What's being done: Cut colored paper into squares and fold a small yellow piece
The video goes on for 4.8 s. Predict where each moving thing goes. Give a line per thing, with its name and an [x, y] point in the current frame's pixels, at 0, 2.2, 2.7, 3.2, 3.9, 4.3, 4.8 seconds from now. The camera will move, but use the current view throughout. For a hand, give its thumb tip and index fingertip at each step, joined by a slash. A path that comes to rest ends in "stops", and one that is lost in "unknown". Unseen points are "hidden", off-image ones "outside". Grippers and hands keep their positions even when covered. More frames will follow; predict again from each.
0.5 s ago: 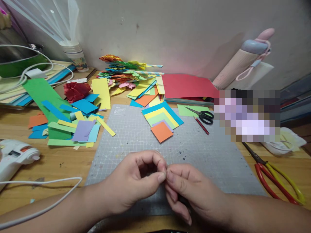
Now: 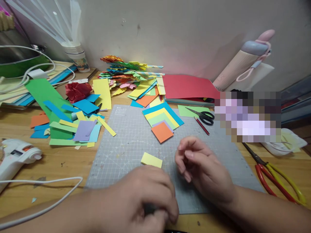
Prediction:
small yellow paper square: [152, 161] [154, 167] [155, 152] [158, 147] [165, 159] [165, 158] [158, 160]
left hand: [171, 214]/outside [150, 158]/[153, 162] [149, 152]/[156, 153] [153, 157]/[159, 145] [158, 169]/[165, 164] [159, 171]/[164, 162] [160, 159]/[152, 150]

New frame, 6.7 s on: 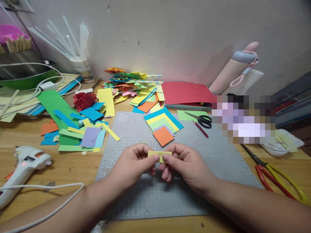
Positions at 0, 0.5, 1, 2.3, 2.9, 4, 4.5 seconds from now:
small yellow paper square: [160, 156] [160, 157] [166, 170] [165, 172] [163, 164] [161, 172] [164, 179]
left hand: [163, 156]/[152, 161] [162, 158]/[153, 162] [166, 170]/[157, 175] [166, 170]/[156, 177] [162, 162]/[155, 170] [160, 174]/[160, 177] [156, 179]/[156, 184]
right hand: [162, 155]/[163, 159] [162, 157]/[164, 161] [160, 170]/[166, 170] [163, 168]/[168, 171] [163, 162]/[171, 169] [165, 173]/[172, 178] [166, 179]/[170, 185]

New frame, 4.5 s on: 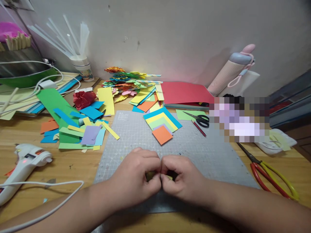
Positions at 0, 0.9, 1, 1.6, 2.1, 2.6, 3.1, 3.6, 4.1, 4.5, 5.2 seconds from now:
small yellow paper square: [163, 176] [162, 166] [161, 166] [161, 171] [153, 153] [161, 163] [160, 168] [163, 177] [164, 176] [162, 176] [163, 166]
left hand: [155, 175]/[155, 180] [150, 153]/[149, 155] [159, 159]/[155, 162] [157, 170]/[153, 178] [149, 148]/[146, 157] [159, 162]/[152, 169] [160, 160]/[152, 164] [159, 168]/[143, 172] [158, 161]/[147, 173] [161, 164]/[146, 169] [160, 163]/[150, 171]
right hand: [164, 176]/[168, 181] [167, 164]/[172, 168] [165, 163]/[170, 168] [167, 169]/[170, 176] [168, 152]/[169, 156] [163, 151]/[167, 159] [159, 164]/[165, 171] [161, 172]/[167, 177] [161, 169]/[167, 174] [161, 170]/[169, 175] [163, 160]/[168, 168]

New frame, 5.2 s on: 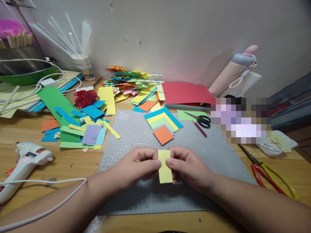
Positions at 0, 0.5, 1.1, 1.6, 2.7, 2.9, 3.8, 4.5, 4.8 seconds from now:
small yellow paper square: [165, 166] [163, 163] [163, 163] [163, 174] [162, 155] [159, 149] [159, 152] [162, 153] [162, 159]
left hand: [162, 163]/[152, 171] [159, 162]/[150, 170] [158, 161]/[152, 169] [156, 173]/[146, 177] [162, 163]/[165, 149] [157, 157]/[162, 146] [154, 143]/[157, 156] [161, 161]/[160, 152] [157, 164]/[154, 169]
right hand: [165, 160]/[170, 168] [162, 163]/[170, 172] [161, 162]/[165, 165] [163, 169]/[169, 176] [167, 147]/[169, 155] [165, 149]/[166, 156] [165, 149]/[167, 155] [165, 146]/[166, 144] [166, 150]/[166, 148]

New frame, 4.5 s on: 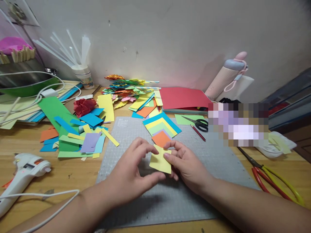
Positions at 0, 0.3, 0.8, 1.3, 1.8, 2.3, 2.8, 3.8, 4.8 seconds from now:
small yellow paper square: [161, 160] [161, 166] [154, 170] stops
left hand: [160, 169]/[158, 159] [156, 172]/[153, 176] [153, 180]/[149, 185] [151, 172]/[145, 175] [143, 186]/[148, 188] [147, 193]/[154, 180] [148, 194]/[155, 180] [152, 190]/[151, 188] [149, 193]/[149, 190]
right hand: [163, 153]/[165, 150] [164, 156]/[165, 154] [162, 179]/[163, 182] [161, 169]/[164, 172] [161, 171]/[163, 173] [161, 171]/[163, 174] [161, 168]/[163, 173] [161, 178]/[161, 183] [167, 182]/[165, 186]

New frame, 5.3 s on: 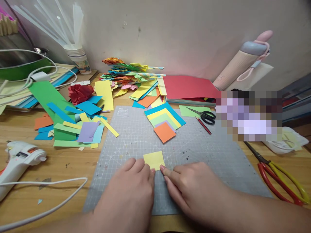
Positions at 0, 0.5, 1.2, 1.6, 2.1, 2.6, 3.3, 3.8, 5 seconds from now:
small yellow paper square: [154, 161] [154, 162] [158, 160] [161, 153] [157, 155] [155, 162] [151, 160] stops
left hand: [149, 188]/[149, 182] [143, 179]/[139, 191] [155, 168]/[151, 171] [155, 156]/[155, 161] [154, 149]/[150, 147] [147, 168]/[147, 178] [138, 189]/[151, 178] [140, 193]/[150, 181] [143, 195]/[149, 182]
right hand: [168, 179]/[160, 171] [171, 173]/[174, 183] [167, 165]/[176, 176] [178, 161]/[180, 157] [165, 167]/[162, 169] [159, 173]/[160, 173] [160, 163]/[163, 168] stops

